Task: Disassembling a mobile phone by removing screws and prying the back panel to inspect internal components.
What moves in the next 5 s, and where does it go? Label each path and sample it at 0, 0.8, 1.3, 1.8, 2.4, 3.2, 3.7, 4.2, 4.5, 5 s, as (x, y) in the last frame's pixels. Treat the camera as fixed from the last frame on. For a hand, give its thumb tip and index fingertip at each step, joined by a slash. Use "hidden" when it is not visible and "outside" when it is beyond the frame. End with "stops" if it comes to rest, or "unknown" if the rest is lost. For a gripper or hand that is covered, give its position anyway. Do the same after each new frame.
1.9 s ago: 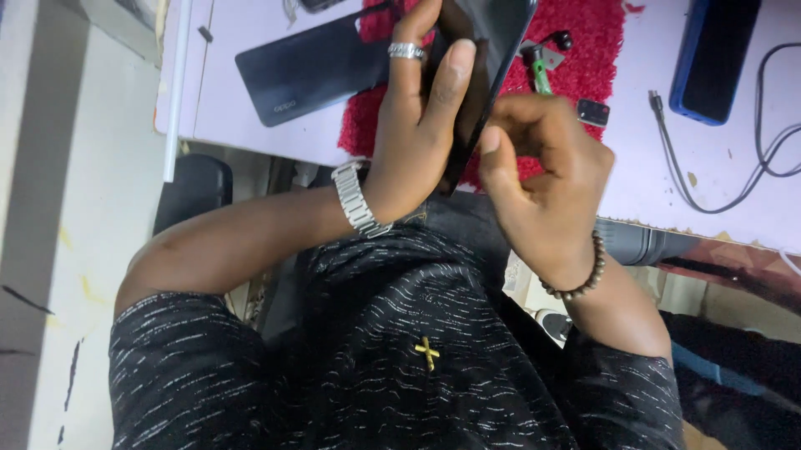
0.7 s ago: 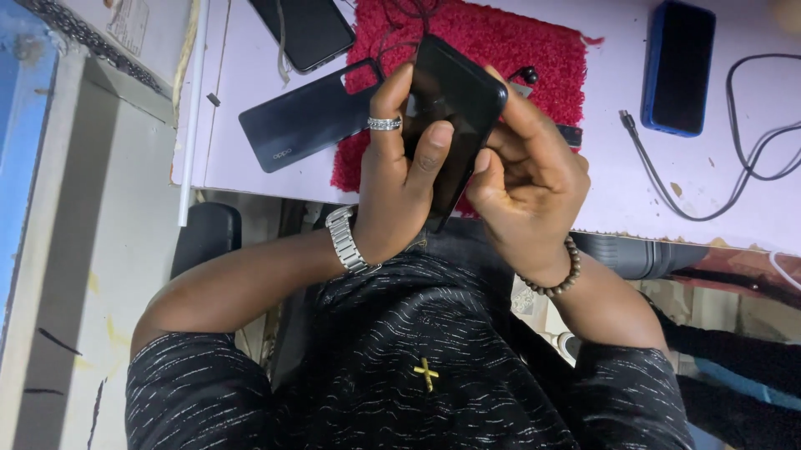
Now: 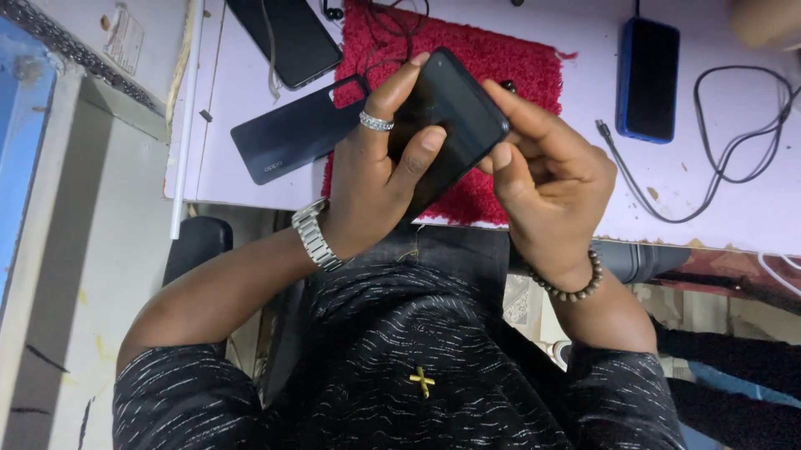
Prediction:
black smartphone with back cover removed: (432, 140) (433, 136) (422, 139) (406, 135) (400, 160) (387, 135) (385, 134) (395, 131) (387, 137) (395, 162)
left hand: (434, 136)/(419, 65) (452, 141)/(427, 62) (445, 145)/(425, 65) (438, 145)/(426, 61) (412, 148)/(428, 194) (422, 130)/(419, 46) (424, 135)/(428, 51) (430, 132)/(429, 54) (430, 142)/(433, 65) (438, 169)/(455, 100)
right hand: (493, 144)/(498, 91) (527, 146)/(511, 112) (521, 155)/(512, 132) (511, 164)/(493, 110) (470, 196)/(460, 133) (483, 180)/(475, 126) (482, 182)/(473, 136) (487, 168)/(477, 132) (486, 168)/(475, 140) (486, 170)/(478, 127)

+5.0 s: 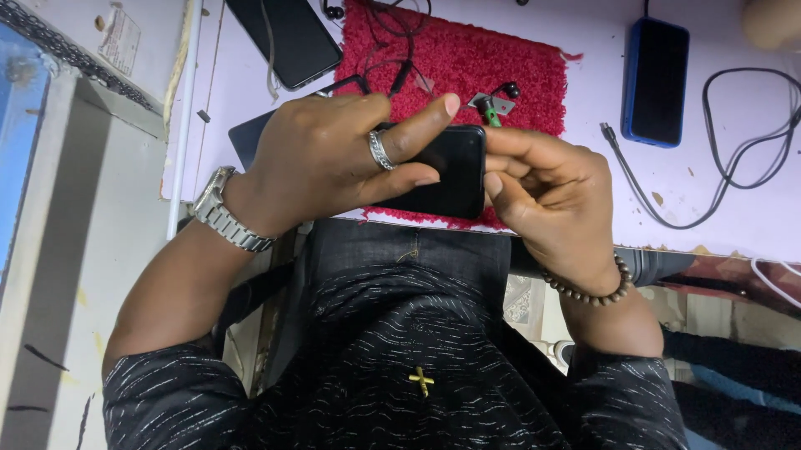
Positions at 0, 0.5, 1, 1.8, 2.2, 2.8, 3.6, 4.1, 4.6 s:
black smartphone with back cover removed: (388, 169) (397, 184) (411, 112) (369, 117) (354, 117) (389, 131) (394, 137) (390, 138) (402, 143)
left hand: (432, 176)/(450, 107) (438, 192)/(461, 131) (405, 117)/outside (382, 88)/(335, 34) (368, 76)/(325, 38) (417, 122)/(364, 58) (418, 135)/(371, 67) (416, 137)/(369, 66) (432, 139)/(375, 72)
right hand: (480, 178)/(473, 134) (489, 172)/(473, 153) (527, 117)/(509, 98) (420, 193)/(430, 171) (402, 200)/(406, 167) (552, 61)/(529, 52) (525, 54)/(516, 55) unknown

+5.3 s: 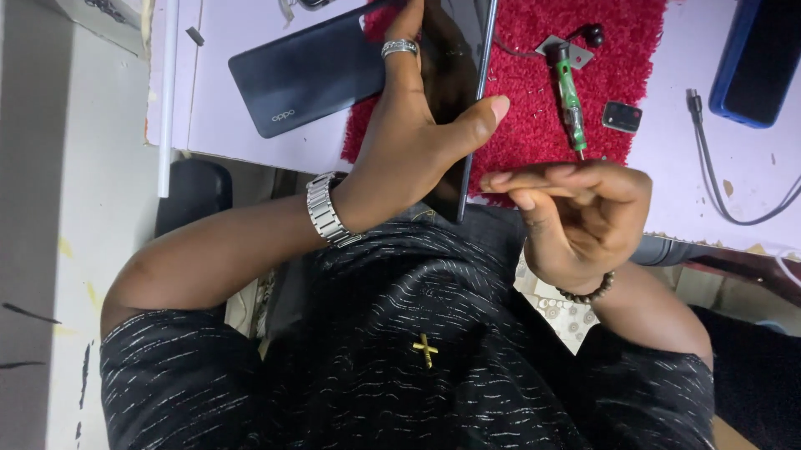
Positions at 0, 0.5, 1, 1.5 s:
right hand: (527, 191)/(556, 177) (490, 218)/(519, 202) (517, 212)/(505, 216) (510, 210)/(496, 215)

